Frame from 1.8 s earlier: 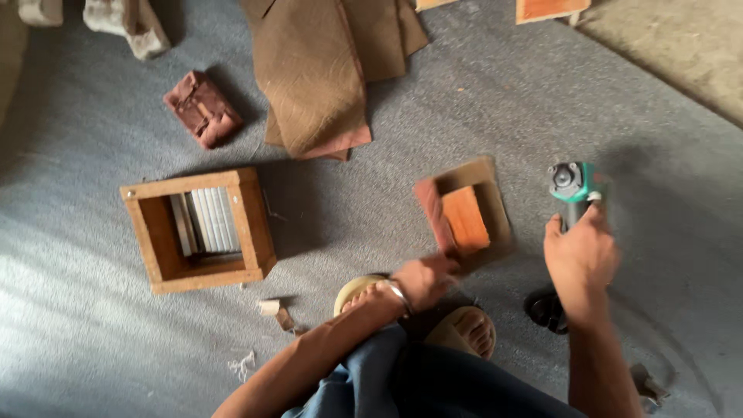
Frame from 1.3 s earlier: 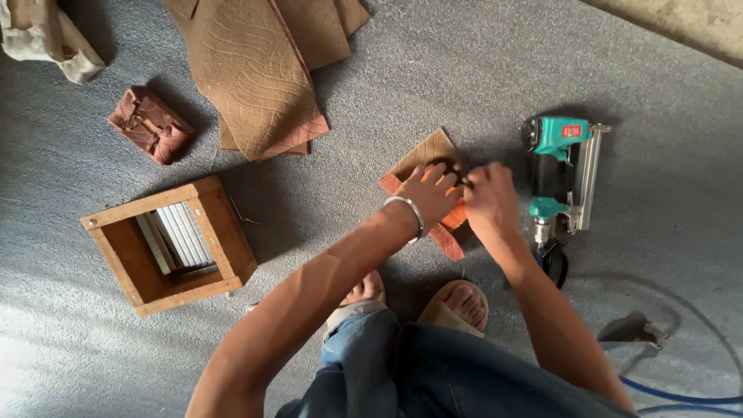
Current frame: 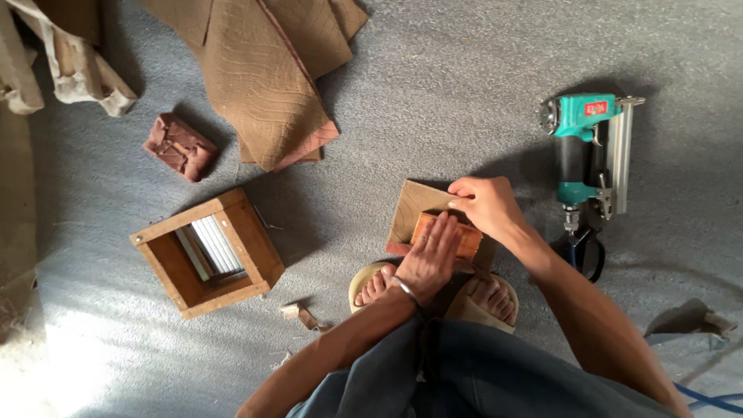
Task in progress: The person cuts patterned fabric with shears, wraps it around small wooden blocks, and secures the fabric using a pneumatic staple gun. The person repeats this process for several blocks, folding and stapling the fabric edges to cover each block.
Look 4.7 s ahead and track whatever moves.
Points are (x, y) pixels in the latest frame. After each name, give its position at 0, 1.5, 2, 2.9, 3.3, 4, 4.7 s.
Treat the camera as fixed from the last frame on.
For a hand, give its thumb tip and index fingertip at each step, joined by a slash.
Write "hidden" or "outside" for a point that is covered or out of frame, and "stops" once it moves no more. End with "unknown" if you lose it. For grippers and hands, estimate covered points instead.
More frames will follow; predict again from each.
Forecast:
teal pneumatic staple gun: (586, 153) (502, 248) (499, 229) (571, 176) stops
small orange wooden block: (448, 237) (457, 231) (446, 235) (464, 213) (470, 216) (461, 215) (443, 164)
reddish-brown patterned fabric piece: (441, 226) (462, 225) (449, 229) (464, 213) (470, 214) (461, 215) (439, 154)
left hand: (448, 257)/(455, 228) (439, 245)/(440, 215) (432, 244)/(421, 203) (438, 231)/(430, 211) (445, 234)/(440, 218) (453, 225)/(444, 217) (438, 210)/(426, 197)
right hand: (451, 202)/(450, 189) (497, 275)/(507, 249) (499, 256)/(513, 223) (489, 225)/(497, 199) (487, 231)/(495, 216) (486, 227)/(490, 218) (467, 198)/(476, 193)

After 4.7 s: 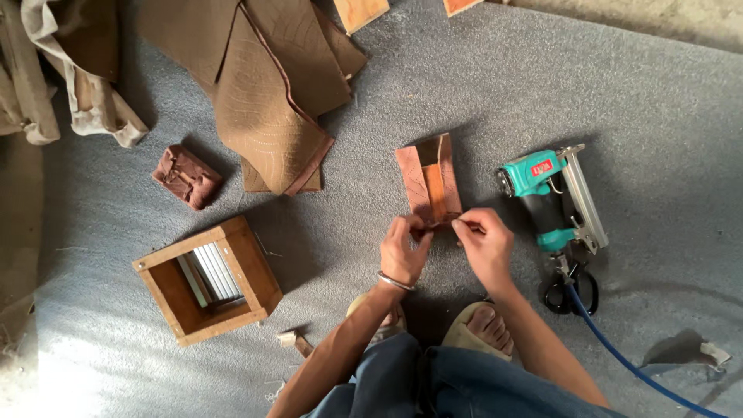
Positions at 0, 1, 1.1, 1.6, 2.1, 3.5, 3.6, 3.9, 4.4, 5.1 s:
teal pneumatic staple gun: (553, 201) (545, 204) (548, 207) (494, 262) (476, 254) (529, 228) stops
small orange wooden block: (433, 193) (435, 194) (437, 193) (441, 193) (443, 189) (439, 192) (438, 195) (444, 227) (453, 245) (452, 249)
reddish-brown patterned fabric piece: (430, 183) (432, 185) (435, 184) (437, 184) (439, 179) (435, 183) (432, 188) (443, 225) (453, 245) (452, 249)
left hand: (429, 236)/(418, 224) (427, 241)/(442, 223) (427, 239)/(442, 222) (429, 240)/(440, 224) (427, 225)/(421, 211) (403, 176)/(402, 171) (401, 180)/(406, 174) (408, 227)/(419, 218) (421, 249)/(429, 237) (428, 250)/(441, 231)
right hand: (457, 225)/(465, 220) (517, 224)/(552, 200) (524, 222)/(557, 182) (492, 286)/(501, 288) (477, 278)/(491, 279) (452, 178)/(455, 154) (451, 182)/(457, 161) (475, 220)/(468, 206) (479, 235)/(471, 224) (474, 246)/(464, 230)

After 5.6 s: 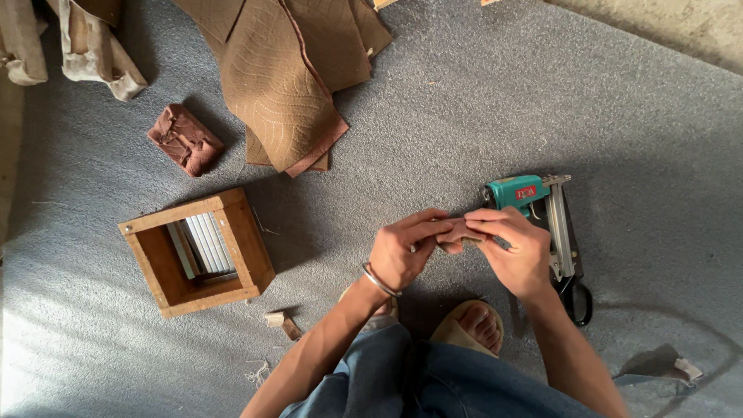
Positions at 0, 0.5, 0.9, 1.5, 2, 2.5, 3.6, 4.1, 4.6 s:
teal pneumatic staple gun: (534, 221) (534, 221) (534, 221) (529, 227) (485, 237) (465, 239) (508, 248) (569, 242) (625, 237)
small orange wooden block: (460, 235) (445, 226) (444, 235) (446, 230) (449, 226) (445, 227) (446, 217) (384, 208) (151, 90)
reddish-brown patterned fabric piece: (460, 232) (445, 222) (442, 233) (446, 229) (449, 225) (444, 226) (446, 217) (384, 208) (153, 92)
left hand: (435, 237)/(448, 220) (434, 217)/(434, 202) (429, 221)/(441, 194) (428, 238)/(433, 206) (429, 236)/(433, 204) (422, 246)/(430, 216) (420, 206)/(425, 196) (340, 245)/(345, 239) (315, 150)/(314, 128)
right hand: (473, 233)/(472, 220) (463, 203)/(465, 195) (458, 213)/(454, 196) (499, 246)/(544, 212) (482, 249)/(492, 243) (460, 251)/(473, 239) (500, 266)/(509, 269) unknown

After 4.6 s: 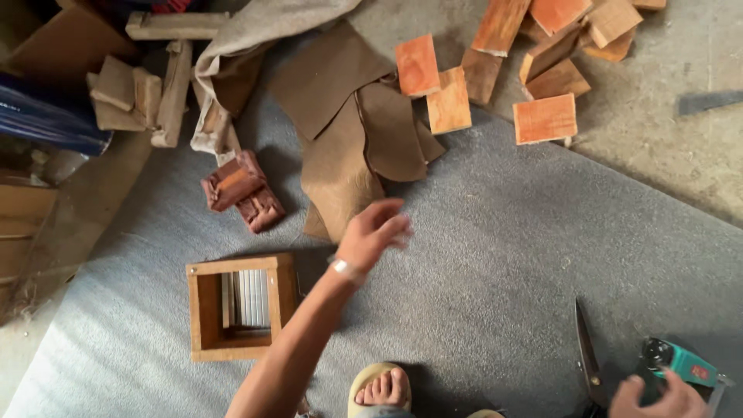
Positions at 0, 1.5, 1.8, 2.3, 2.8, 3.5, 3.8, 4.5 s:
teal pneumatic staple gun: (687, 381) (720, 392) (720, 392) (720, 392) (720, 392) (721, 387) (708, 388) (528, 326)
small orange wooden block: (418, 65) (690, 286) (673, 292) (514, 302) (515, 304) (512, 309) stops
reddish-brown patterned fabric piece: (325, 75) (551, 211) (511, 288) (509, 299) (507, 302) (513, 313) (510, 319) (518, 315)
left hand: (400, 220)/(400, 204) (491, 223)/(502, 188) (451, 272)/(448, 267) (456, 283)/(452, 276) (452, 282)/(448, 274) (514, 293)/(503, 284) (487, 311)/(502, 295) (470, 283)/(479, 272)
right hand: (642, 389)/(665, 388) (718, 301)/(711, 280) (685, 315)/(678, 296) (534, 308)/(526, 298) (519, 331)/(553, 294) (675, 383)/outside (680, 388)/(686, 395) (527, 351)/(535, 328)

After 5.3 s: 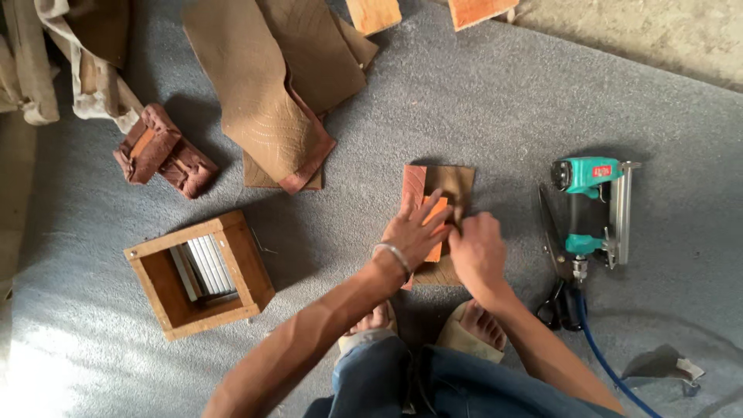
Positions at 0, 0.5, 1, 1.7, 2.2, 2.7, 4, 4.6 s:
teal pneumatic staple gun: (596, 209) (596, 209) (596, 209) (600, 207) (489, 260) (471, 250) (538, 197) (538, 197)
small orange wooden block: (432, 229) (432, 230) (428, 238) (447, 237) (447, 235) (438, 236) (445, 242) (439, 246)
reddish-brown patterned fabric piece: (438, 225) (426, 224) (426, 235) (447, 235) (446, 233) (440, 235) (445, 242) (438, 244)
left hand: (432, 244)/(455, 220) (430, 241)/(443, 220) (432, 263)/(438, 242) (439, 257)/(437, 222) (431, 250)/(432, 229) (406, 234)/(396, 203) (421, 258)/(414, 244) (426, 256)/(419, 238)
right hand: (455, 231)/(465, 228) (455, 204)/(458, 196) (446, 242)/(451, 240) (574, 217)/(614, 192) (475, 269)/(489, 258) (462, 263)/(476, 263) (459, 257)/(469, 241) (456, 258)/(458, 240)

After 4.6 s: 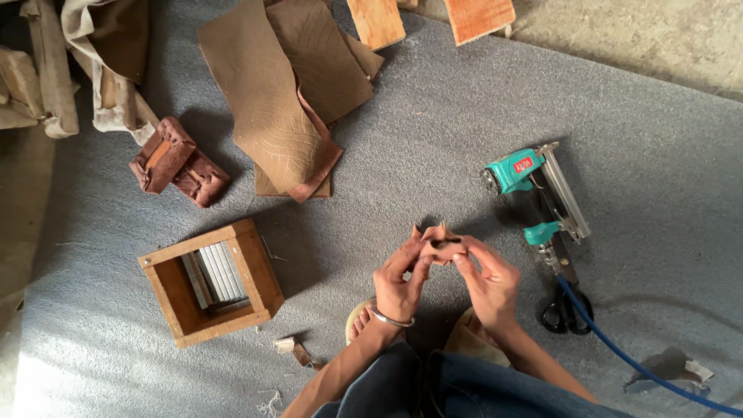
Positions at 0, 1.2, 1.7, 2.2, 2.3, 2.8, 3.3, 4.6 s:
teal pneumatic staple gun: (537, 197) (537, 197) (537, 197) (534, 194) (537, 197) (491, 272) (475, 261) (540, 222)
small orange wooden block: (441, 246) (436, 228) (438, 211) (438, 213) (440, 214) (445, 211) (446, 210) (409, 273)
reddish-brown patterned fabric piece: (440, 244) (436, 222) (437, 205) (437, 207) (439, 209) (443, 204) (444, 203) (411, 269)
left hand: (429, 256)/(421, 238) (429, 242)/(414, 223) (439, 240)/(418, 242) (441, 237)/(415, 227) (444, 237)/(417, 230) (442, 239)/(421, 238) (430, 225)/(425, 230) (431, 236)/(421, 228)
right hand: (458, 257)/(460, 239) (452, 240)/(459, 234) (452, 231)/(465, 221) (506, 226)/(537, 198) (516, 219)/(550, 179) (498, 298)/(507, 287) (481, 282)/(489, 267) (436, 236)/(438, 219)

